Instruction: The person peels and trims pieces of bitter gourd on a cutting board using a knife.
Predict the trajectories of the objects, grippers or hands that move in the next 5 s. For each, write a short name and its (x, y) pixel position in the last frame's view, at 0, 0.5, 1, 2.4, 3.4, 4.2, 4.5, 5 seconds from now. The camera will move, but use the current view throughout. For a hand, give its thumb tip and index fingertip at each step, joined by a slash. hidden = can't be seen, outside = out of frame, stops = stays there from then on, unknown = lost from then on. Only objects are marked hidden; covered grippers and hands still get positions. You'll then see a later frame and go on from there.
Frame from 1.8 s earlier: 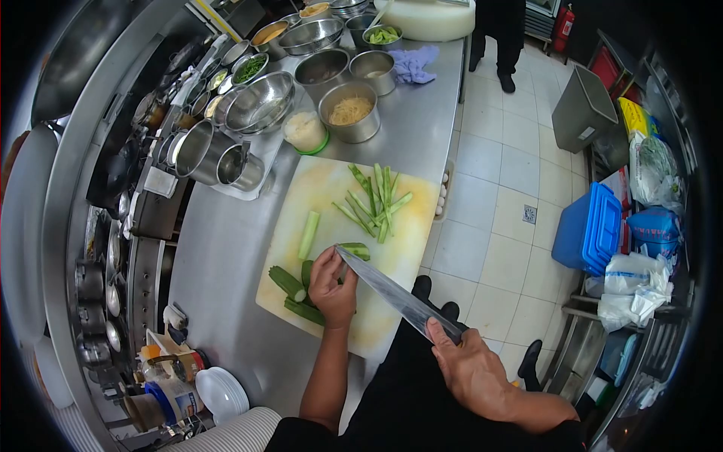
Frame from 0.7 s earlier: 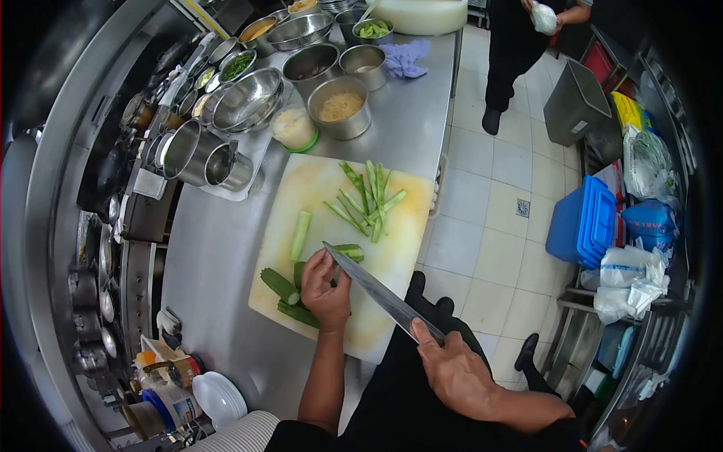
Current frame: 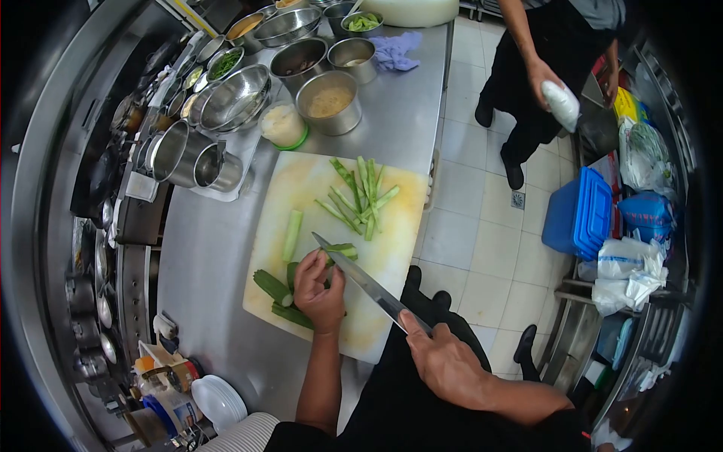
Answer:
long kitchen knife: (374, 288) (371, 283) (368, 277) (379, 272) (392, 284) (412, 279) (397, 297) (405, 312)
partly peeled green gourd piece: (337, 254) (337, 254) (336, 254) (333, 254) (339, 255) (349, 269) stops
long strip of gourd peel: hidden hidden hidden (335, 246) (389, 242) stops
left hand: (338, 267)/(324, 252) (336, 267)/(323, 253) (332, 266)/(320, 253) (329, 265)/(314, 254) (329, 263)/(314, 245) (339, 279)/(324, 262) (348, 278)/(338, 262) (357, 281)/(348, 266)
right hand: (416, 350)/(413, 313) (411, 341)/(408, 305) (410, 330)/(404, 298) (416, 316)/(413, 291) (424, 330)/(421, 308) (448, 327)/(443, 309) (441, 357)/(438, 325) (451, 377)/(445, 340)

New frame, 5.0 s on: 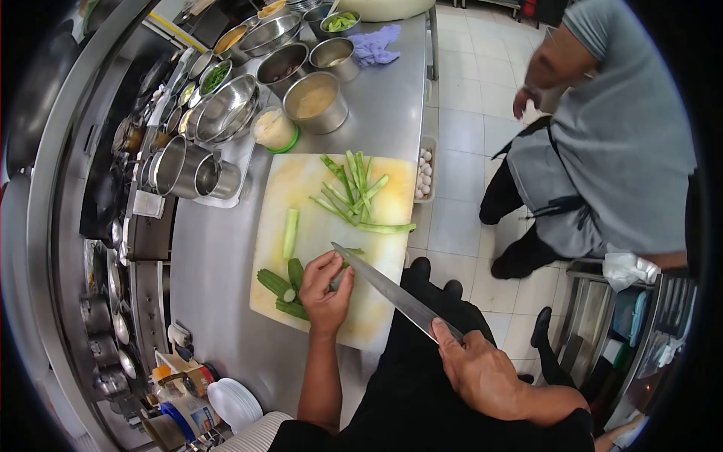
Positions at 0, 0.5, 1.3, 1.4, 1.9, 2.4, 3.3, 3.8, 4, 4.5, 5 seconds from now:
long kitchen knife: (399, 296) (399, 301) (393, 302) (392, 302) (384, 297) (381, 291) (374, 273) (370, 266) (378, 271) (376, 265) (377, 260)
left hand: (352, 270)/(341, 255) (347, 271)/(337, 256) (346, 270)/(336, 255) (347, 271)/(337, 255) (345, 270)/(335, 255) (344, 269)/(335, 254) (341, 268)/(331, 253) (337, 265)/(327, 250) stops
right hand: (450, 360)/(441, 322) (450, 367)/(443, 326) (442, 369)/(438, 330) (441, 369)/(437, 330) (433, 365)/(428, 330) (429, 356)/(423, 322) (426, 330)/(417, 299) (426, 321)/(413, 288) (435, 322)/(422, 292) (434, 314)/(419, 286) (428, 300)/(413, 274)

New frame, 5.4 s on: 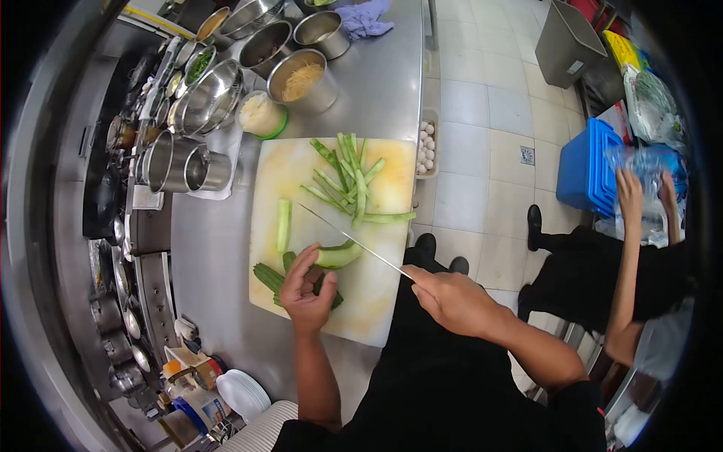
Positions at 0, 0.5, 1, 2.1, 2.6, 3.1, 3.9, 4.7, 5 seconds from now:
long kitchen knife: (367, 249) (384, 294) (385, 297) (381, 299) (376, 289) (374, 274) (367, 259) (375, 265) (377, 290)
left hand: (327, 272)/(314, 254) (334, 274)/(326, 259) (327, 264)/(318, 251) (332, 266)/(325, 255) (332, 263)/(323, 253) (335, 263)/(328, 254) (334, 261)/(327, 253) (317, 270)/(306, 255) (321, 266)/(311, 254)
right hand: (416, 293)/(407, 271) (436, 350)/(433, 320) (440, 357)/(436, 325) (432, 362)/(430, 331) (430, 350)/(427, 317) (427, 329)/(422, 299) (425, 310)/(412, 281) (421, 308)/(416, 286) (434, 344)/(428, 314)

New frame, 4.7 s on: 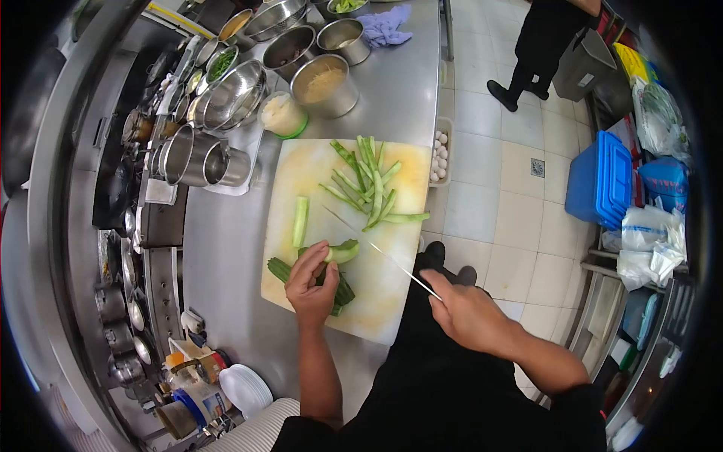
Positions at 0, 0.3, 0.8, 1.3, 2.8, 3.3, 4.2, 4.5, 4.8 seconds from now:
long kitchen knife: (390, 259) (391, 283) (393, 299) (392, 305) (389, 286) (387, 277) (388, 261) (399, 268) (391, 279)
left hand: (332, 264)/(323, 249) (337, 261)/(328, 247) (337, 264)/(331, 252) (336, 265)/(330, 254) (343, 260)/(336, 249) (344, 258)/(338, 247) (325, 263)/(313, 246) stops
right hand: (433, 302)/(428, 281) (443, 338)/(438, 309) (446, 358)/(441, 328) (442, 365)/(438, 333) (436, 342)/(431, 314) (435, 334)/(430, 306) (424, 308)/(426, 290) (424, 315)/(434, 300) (414, 321)/(422, 299)

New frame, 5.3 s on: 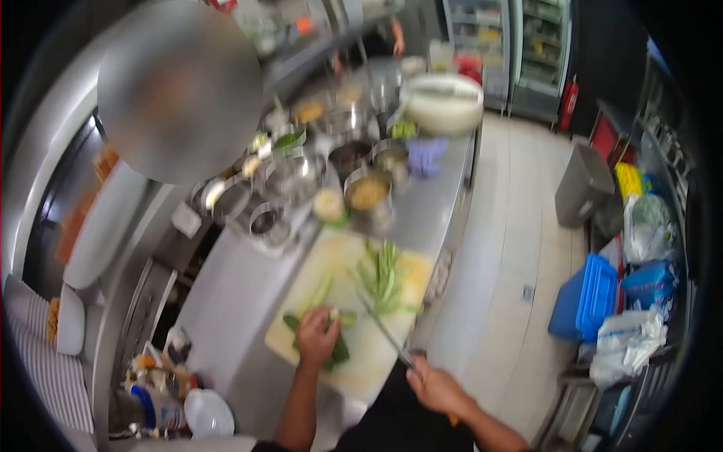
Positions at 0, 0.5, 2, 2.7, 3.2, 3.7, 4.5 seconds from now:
long kitchen knife: (387, 332) (381, 349) (376, 348) (373, 340) (374, 334) (376, 327) (377, 352)
partly peeled green gourd piece: (341, 318) (346, 315) (350, 314) (353, 312) (355, 310) (345, 316) (348, 318)
left hand: (336, 319)/(330, 309) (337, 318)/(334, 308) (341, 321)/(340, 313) (344, 321)/(342, 312) (351, 317)/(349, 311) (335, 322)/(333, 310) (340, 324)/(338, 315)
right hand: (412, 375)/(416, 363) (412, 388)/(409, 367) (407, 399)/(406, 375) (403, 390)/(402, 365) (404, 383)/(399, 358) (404, 371)/(400, 352) (411, 406)/(410, 378)

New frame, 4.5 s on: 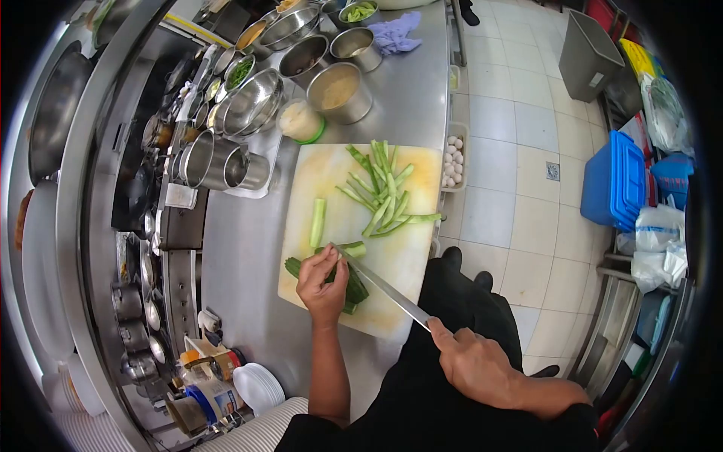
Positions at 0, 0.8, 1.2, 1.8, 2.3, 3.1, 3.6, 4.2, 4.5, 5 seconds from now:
long kitchen knife: (391, 292) (389, 291) (387, 279) (388, 277) (391, 278) (388, 269) (385, 266) (397, 295) (397, 303) (397, 303)
right hand: (445, 355)/(438, 320) (440, 352)/(431, 321) (436, 341)/(429, 310) (439, 337)/(431, 305) (445, 339)/(435, 307) (440, 328)/(428, 296) (435, 313)/(426, 289) (448, 353)/(442, 322) (448, 361)/(440, 329) (450, 362)/(440, 330)

